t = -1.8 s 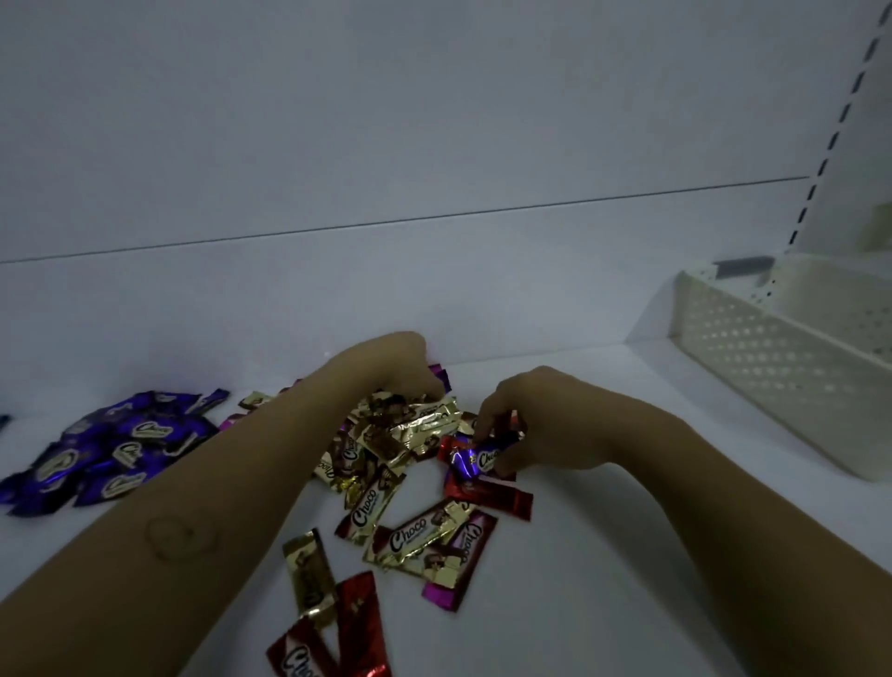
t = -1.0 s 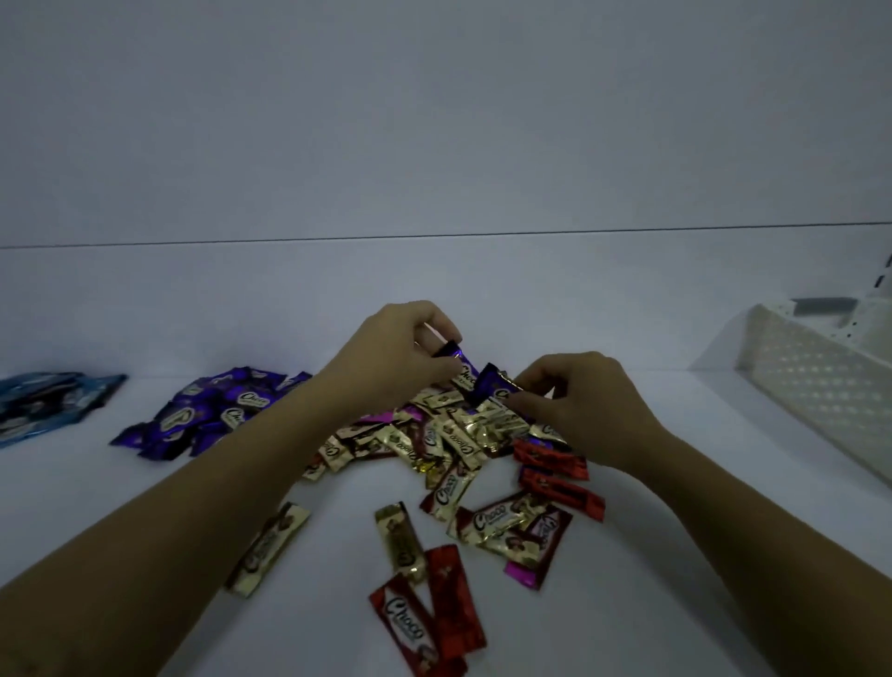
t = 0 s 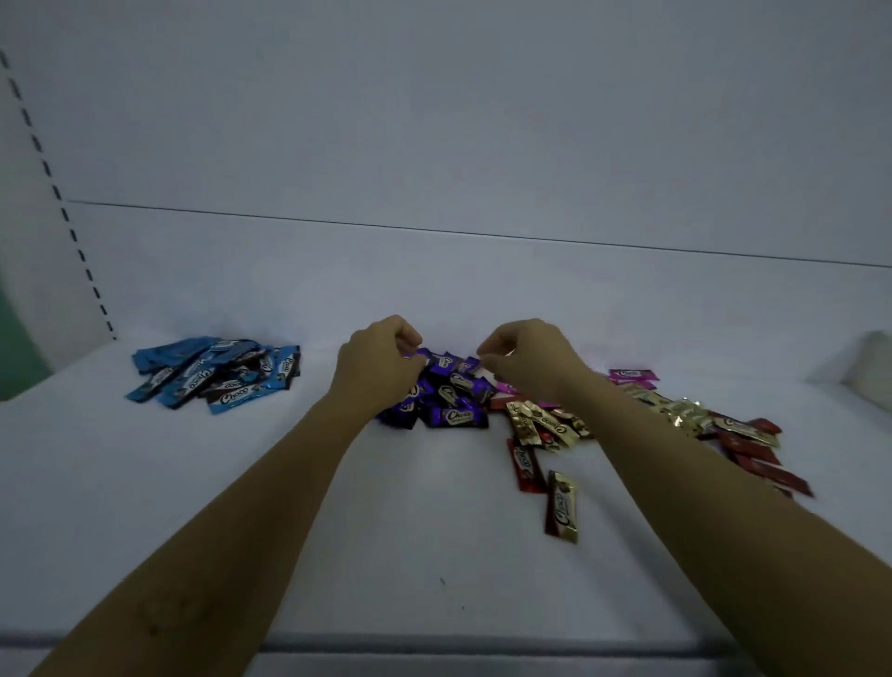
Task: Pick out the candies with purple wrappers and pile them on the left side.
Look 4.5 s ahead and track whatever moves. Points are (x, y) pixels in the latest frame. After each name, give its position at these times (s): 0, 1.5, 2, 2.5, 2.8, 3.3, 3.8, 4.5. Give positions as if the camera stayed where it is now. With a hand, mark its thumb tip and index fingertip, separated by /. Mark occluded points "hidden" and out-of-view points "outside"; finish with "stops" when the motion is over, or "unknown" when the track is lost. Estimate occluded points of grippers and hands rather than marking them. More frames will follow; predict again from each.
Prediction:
purple candy: hidden hidden hidden (729, 397) (635, 388) (624, 398) (597, 395) (575, 362)
purple candy: hidden hidden (661, 411) (661, 411) (661, 411) (661, 411) (671, 410) (636, 371)
red candy: (747, 447) (747, 439) (788, 450) hidden hidden hidden hidden hidden
gold candy: hidden hidden hidden (694, 422) (713, 439) (718, 424) hidden hidden
right hand: (487, 355)/(482, 355) (751, 450)/(720, 417) (789, 462)/(759, 443) (712, 426)/(675, 393) (730, 438)/(696, 411) (699, 430)/(687, 411) (657, 428)/(646, 376) (645, 362)/(651, 357)

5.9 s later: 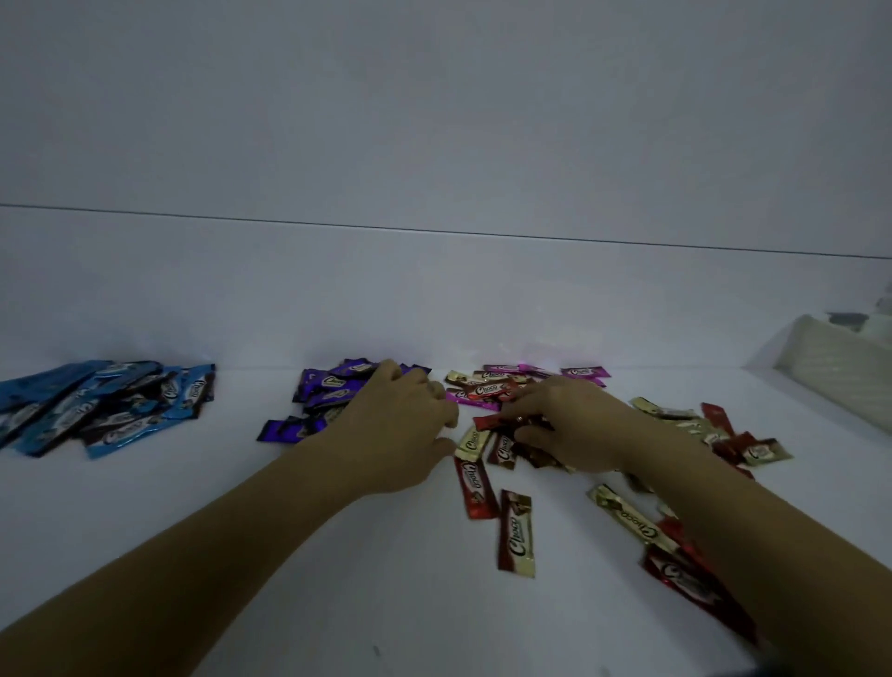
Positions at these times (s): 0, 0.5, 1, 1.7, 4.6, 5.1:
left hand: (466, 431)/(463, 409) (551, 438)/(540, 390) (542, 407)/(553, 363) (541, 396)/(541, 389) (637, 428)/(625, 420) (637, 444)/(629, 437)
right hand: (511, 428)/(492, 410) (594, 423)/(577, 404) (596, 407)/(584, 389) (583, 428)/(562, 412) unknown

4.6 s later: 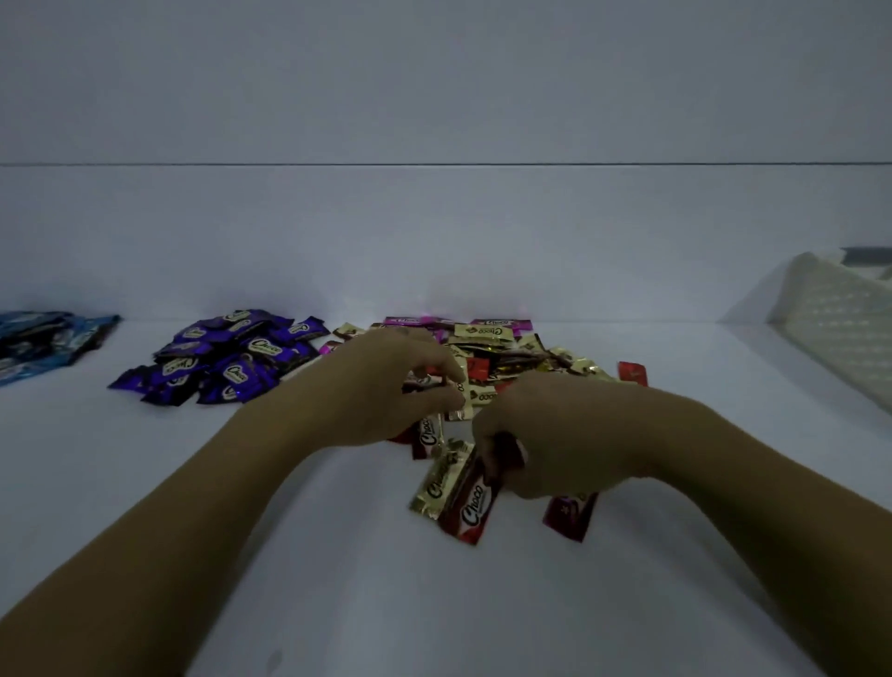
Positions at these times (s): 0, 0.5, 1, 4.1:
gold candy: (442, 477) (442, 477) (463, 455) hidden
left hand: (466, 391)/(472, 381) (465, 409)/(478, 401) (475, 471)/(479, 424) (496, 396)/(521, 372)

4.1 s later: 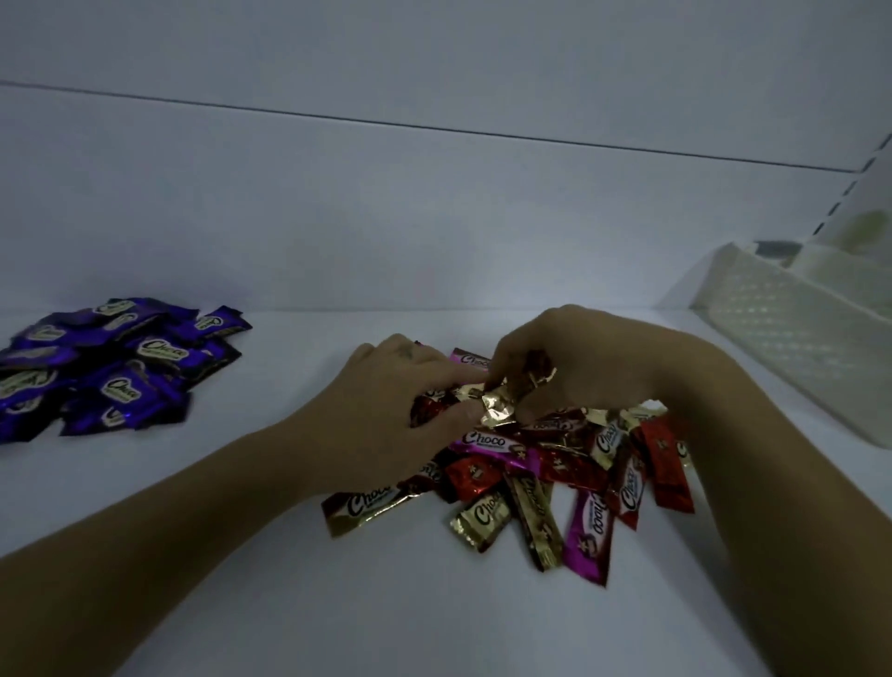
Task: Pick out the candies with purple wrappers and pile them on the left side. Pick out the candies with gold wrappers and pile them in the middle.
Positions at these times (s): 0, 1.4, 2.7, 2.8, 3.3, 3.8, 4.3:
gold candy: (502, 401) hidden (402, 314) (402, 314) (402, 314) hidden hidden
gold candy: hidden hidden hidden (443, 379) (424, 283) (422, 315) hidden
gold candy: hidden hidden hidden hidden (443, 393) (370, 317) (380, 335)
left hand: (481, 403)/(496, 369) (374, 365)/(412, 354) (426, 380)/(429, 369) (434, 394)/(436, 386) (433, 386)/(438, 374) (401, 316)/(378, 270) (516, 415)/(501, 393)
right hand: (511, 422)/(486, 396) (485, 412)/(468, 382) (438, 385)/(420, 363) (436, 379)/(415, 362) (431, 292)/(430, 266) (517, 335)/(515, 330) (529, 386)/(519, 362)

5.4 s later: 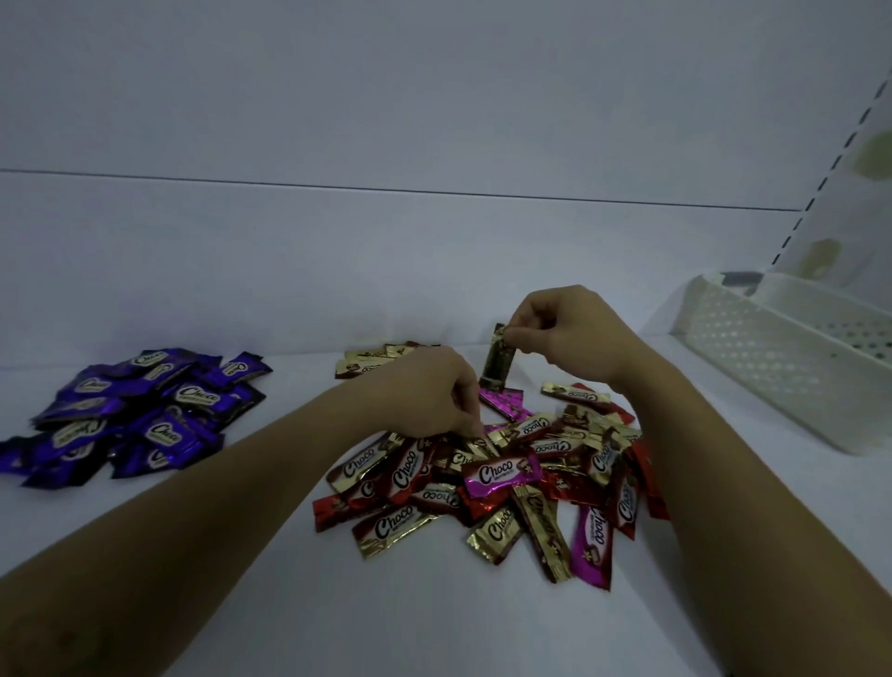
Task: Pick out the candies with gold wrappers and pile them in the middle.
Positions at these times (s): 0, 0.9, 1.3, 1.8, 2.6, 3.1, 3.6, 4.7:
gold candy: (498, 357) (458, 355) (458, 355) (458, 355) (458, 355) (458, 355) hidden hidden
gold candy: hidden (515, 418) (507, 411) (493, 390) (503, 355) (434, 367) hidden hidden
gold candy: hidden hidden hidden hidden (575, 393) (575, 393) (577, 395) (465, 359)
left hand: (490, 428)/(479, 422) (456, 388)/(455, 370) (427, 394)/(421, 382) (438, 415)/(459, 391) (419, 374)/(446, 364) (394, 372)/(398, 358) (542, 416)/(543, 401) (450, 354)/(437, 341)
right hand: (502, 331)/(512, 340) (519, 404)/(518, 393) (508, 417)/(499, 399) (490, 384)/(488, 379) (491, 345)/(500, 350) (490, 339)/(487, 321) (565, 393)/(559, 379) (518, 366)/(498, 330)

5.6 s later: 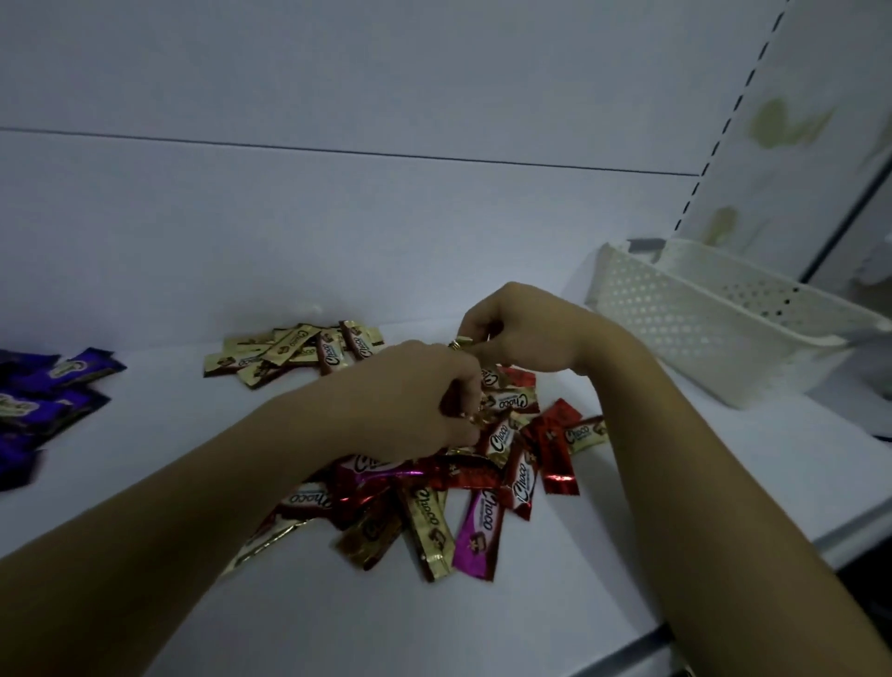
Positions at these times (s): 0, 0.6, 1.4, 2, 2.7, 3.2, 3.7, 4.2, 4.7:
gold candy: (466, 343) (431, 354) hidden hidden hidden hidden hidden hidden hidden
gold candy: (467, 416) (322, 331) (267, 353) hidden hidden hidden hidden hidden hidden
gold candy: hidden hidden (448, 413) (413, 351) hidden hidden hidden hidden hidden
gold candy: hidden hidden (477, 392) (446, 353) hidden hidden hidden hidden hidden
gold candy: hidden hidden hidden hidden (469, 419) (492, 374) (269, 339) hidden hidden
gold candy: hidden hidden hidden hidden (506, 403) (489, 398) (359, 339) (346, 351) (346, 351)
left hand: (489, 432)/(477, 415) (334, 295)/(325, 304) (455, 414)/(455, 392) (441, 314)/(424, 315) (456, 408)/(458, 386) (493, 373)/(475, 369) (291, 305)/(285, 290) (344, 415)/(349, 401) (357, 422)/(362, 401)
right hand: (457, 356)/(467, 361) (405, 330)/(423, 345) (447, 385)/(436, 365) (436, 323)/(452, 333) (505, 388)/(495, 372) (504, 404)/(506, 388) (372, 324)/(370, 314) (433, 426)/(430, 400) (434, 427)/(434, 406)

